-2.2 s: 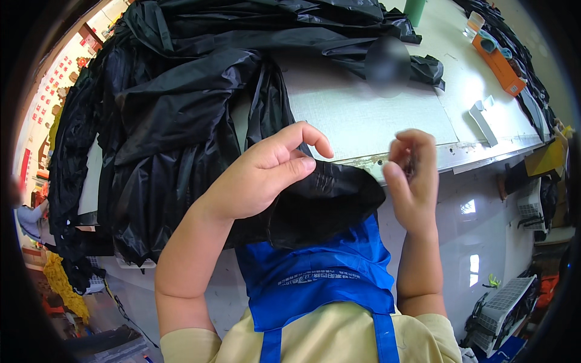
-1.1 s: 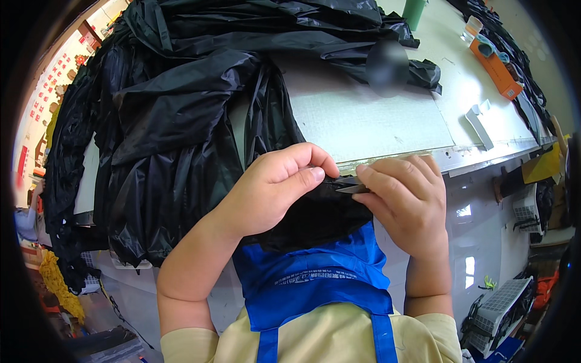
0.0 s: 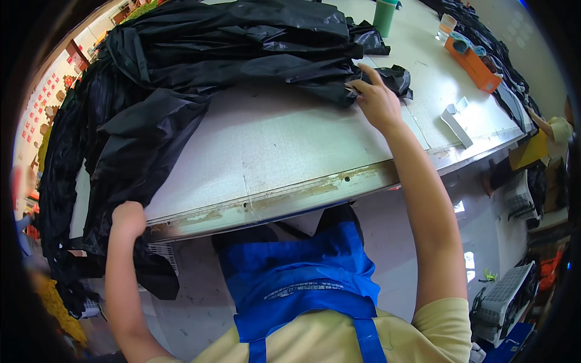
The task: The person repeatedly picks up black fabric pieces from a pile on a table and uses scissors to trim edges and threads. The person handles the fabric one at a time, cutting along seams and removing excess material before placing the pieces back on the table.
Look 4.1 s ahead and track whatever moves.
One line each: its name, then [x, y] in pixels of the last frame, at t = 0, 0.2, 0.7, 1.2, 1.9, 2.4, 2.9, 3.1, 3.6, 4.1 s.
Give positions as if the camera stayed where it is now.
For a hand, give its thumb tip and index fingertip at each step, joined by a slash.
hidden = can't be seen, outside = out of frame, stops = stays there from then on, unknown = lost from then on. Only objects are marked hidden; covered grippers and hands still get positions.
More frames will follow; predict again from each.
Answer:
metal thread snips: [354, 89] [331, 136] [306, 173] [304, 174] [263, 185] [287, 159] [276, 179] [267, 180] [253, 187] [249, 192]
black fabric piece: [141, 177] [148, 223] stops
black fabric piece: [295, 74] [286, 102] [239, 152] [207, 160] [208, 160] [210, 160] [209, 156] [208, 154] stops
left hand: [140, 212]/[138, 215] [212, 218]/[199, 191] [211, 199]/[210, 193] [227, 205]/[223, 202] [223, 195]/[226, 186] [248, 203]/[242, 185] [227, 189]/[221, 196] [224, 189]/[219, 196] [223, 185]/[220, 195] [231, 179]/[236, 182]
right hand: [367, 94]/[359, 81] [331, 135]/[325, 124] [301, 172]/[290, 154] [277, 183]/[285, 184] [274, 195]/[267, 176] [281, 178]/[287, 156] [285, 187]/[284, 170] [278, 188]/[273, 170] [267, 193]/[262, 175] [270, 200]/[259, 187]

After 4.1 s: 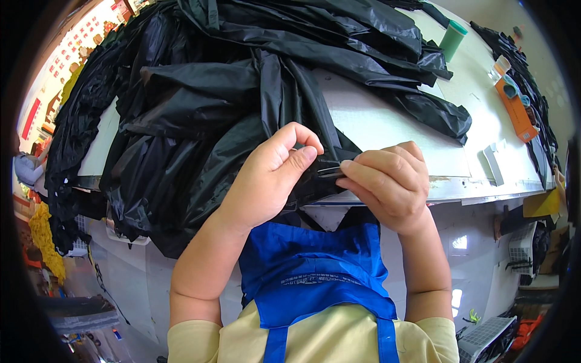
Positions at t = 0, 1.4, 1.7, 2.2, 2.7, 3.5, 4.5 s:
metal thread snips: [332, 170] [448, 219] [418, 230] [410, 256] [420, 222] [418, 255] [450, 224]
black fabric piece: [300, 116] [264, 134] stops
black fabric piece: [422, 107] [385, 168] [363, 127] [376, 162] [381, 165] [379, 187] [398, 193]
left hand: [318, 151]/[318, 156] [357, 197]/[365, 185] [388, 216]/[415, 177] [380, 209]/[388, 201] [383, 210]/[383, 198] [370, 188]/[380, 175] [376, 178]/[382, 175]
right hand: [348, 182]/[350, 167] [429, 209]/[416, 203] [396, 226]/[400, 223] [402, 230]/[416, 217] [413, 233]/[438, 215] [400, 239]/[408, 227] [427, 229]/[428, 209]

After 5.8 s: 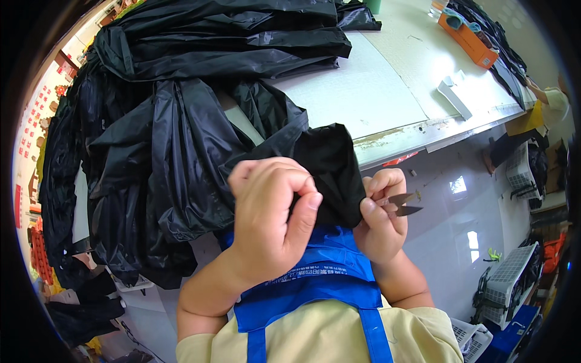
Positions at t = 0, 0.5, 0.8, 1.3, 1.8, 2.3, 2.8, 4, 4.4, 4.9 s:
metal thread snips: [400, 205] [370, 184] [368, 159] [356, 242] [397, 218] [386, 139] [368, 40] [317, 181] [329, 128] [336, 138]
black fabric piece: [309, 150] [266, 149] [262, 159] [261, 152] [257, 155] [173, 171] [196, 147] [121, 240] stops
black fabric piece: [259, 54] [259, 54] [259, 54] [259, 54] [259, 54] [259, 54] [254, 58] [205, 133] [204, 145] [200, 143]
left hand: [316, 198]/[313, 200] [283, 197]/[295, 189] [277, 203]/[294, 203] [273, 200]/[280, 193] [264, 207]/[271, 202] [97, 220]/[85, 210] [190, 202]/[189, 182] [163, 202]/[185, 184] [139, 208]/[156, 179] [189, 210]/[174, 189]
right hand: [363, 202]/[375, 184] [347, 183]/[344, 176] [334, 167]/[340, 171] [311, 215]/[314, 198] [341, 214]/[348, 211] [359, 131]/[352, 122] [350, 49]/[340, 49] [293, 181]/[285, 172] [314, 125]/[312, 148] [322, 133]/[319, 148]

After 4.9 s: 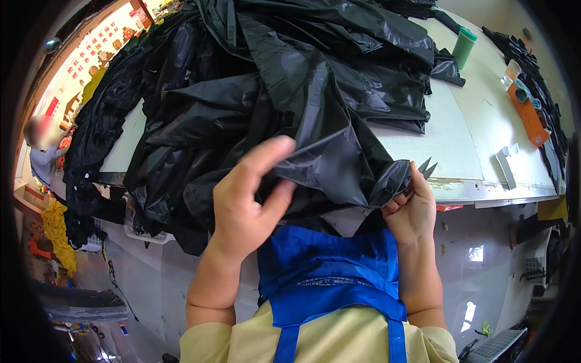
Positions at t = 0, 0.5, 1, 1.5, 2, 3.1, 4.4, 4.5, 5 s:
metal thread snips: [425, 171] [427, 153] [354, 199] [365, 194] [349, 201] [401, 217] [433, 108] [425, 97] [426, 128]
black fabric piece: [313, 132] [310, 136] [314, 133] [309, 133] [306, 131] [329, 119] [249, 148] [198, 141] [160, 157]
left hand: [295, 186]/[294, 162] [306, 163]/[292, 178] [322, 177]/[308, 171] [307, 166]/[305, 160] [309, 169]/[309, 165] [329, 186]/[337, 172] [270, 227]/[274, 205] [218, 211]/[217, 207] [238, 164]/[233, 151]
right hand: [414, 163]/[410, 174] [426, 157]/[422, 152] [352, 213]/[366, 194] [364, 202]/[377, 185] [351, 209]/[363, 194] [376, 207]/[368, 181] [418, 111]/[410, 104] [418, 98]/[412, 93] [398, 107]/[393, 109]

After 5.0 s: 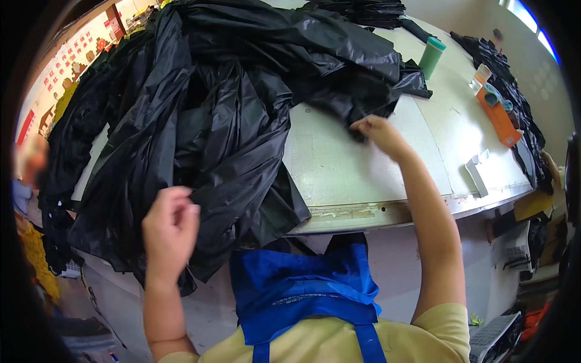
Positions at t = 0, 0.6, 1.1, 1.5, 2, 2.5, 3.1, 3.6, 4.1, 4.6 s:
metal thread snips: [387, 149] [380, 222] [356, 225] [370, 203] [340, 200] [353, 190] [365, 205] [362, 226] [357, 275] [352, 92]
black fabric piece: [340, 95] [284, 163] [258, 202] [240, 206] [220, 204] [225, 199] [244, 208] [243, 213] [224, 208] [164, 158]
left hand: [196, 206]/[189, 193] [251, 222]/[261, 215] [246, 268]/[239, 260] [202, 263]/[198, 255] [181, 266]/[185, 251] [183, 259]/[200, 254] [199, 298]/[186, 244] [268, 283]/[274, 255] [236, 284]/[226, 252] [246, 210]/[237, 171]
right hand: [359, 127]/[354, 128] [347, 223]/[367, 187] [337, 230]/[333, 224] [341, 216]/[338, 214] [319, 214]/[313, 217] [343, 190]/[333, 204] [352, 211]/[338, 197] [348, 228]/[332, 212] [329, 256]/[332, 245] [353, 98]/[350, 87]

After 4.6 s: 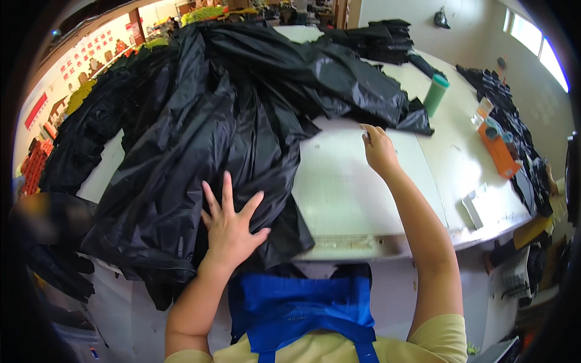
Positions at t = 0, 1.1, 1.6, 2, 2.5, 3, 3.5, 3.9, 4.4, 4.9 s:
metal thread snips: [365, 132] hidden [361, 63] [365, 90] [368, 152] [360, 263] [305, 288] [327, 267] [301, 231] [323, 244]
black fabric piece: [191, 172] [150, 142] [139, 193] stops
black fabric piece: [340, 77] [261, 142] [265, 116] [255, 123] [268, 163] [259, 184] [258, 195] [263, 210] [255, 219] [248, 212]
bunch of black fabric: [372, 100] [372, 100] [342, 94] [343, 101] [361, 143] [365, 167] stops
left hand: [262, 230]/[258, 195] [129, 188]/[139, 181] [257, 148]/[218, 119] [251, 172]/[248, 145] [236, 187]/[239, 165] [287, 279]/[280, 255] [229, 265]/[238, 264] [240, 289]/[235, 277] [224, 296]/[223, 293] [241, 295]/[227, 282]
right hand: [366, 137]/[363, 127] [287, 141]/[287, 135] [359, 67]/[362, 56] [351, 102]/[350, 98] [367, 134]/[368, 136] [344, 261]/[334, 236] [295, 284]/[289, 266] [310, 264]/[304, 259] [285, 230]/[295, 227] [298, 244]/[295, 242]

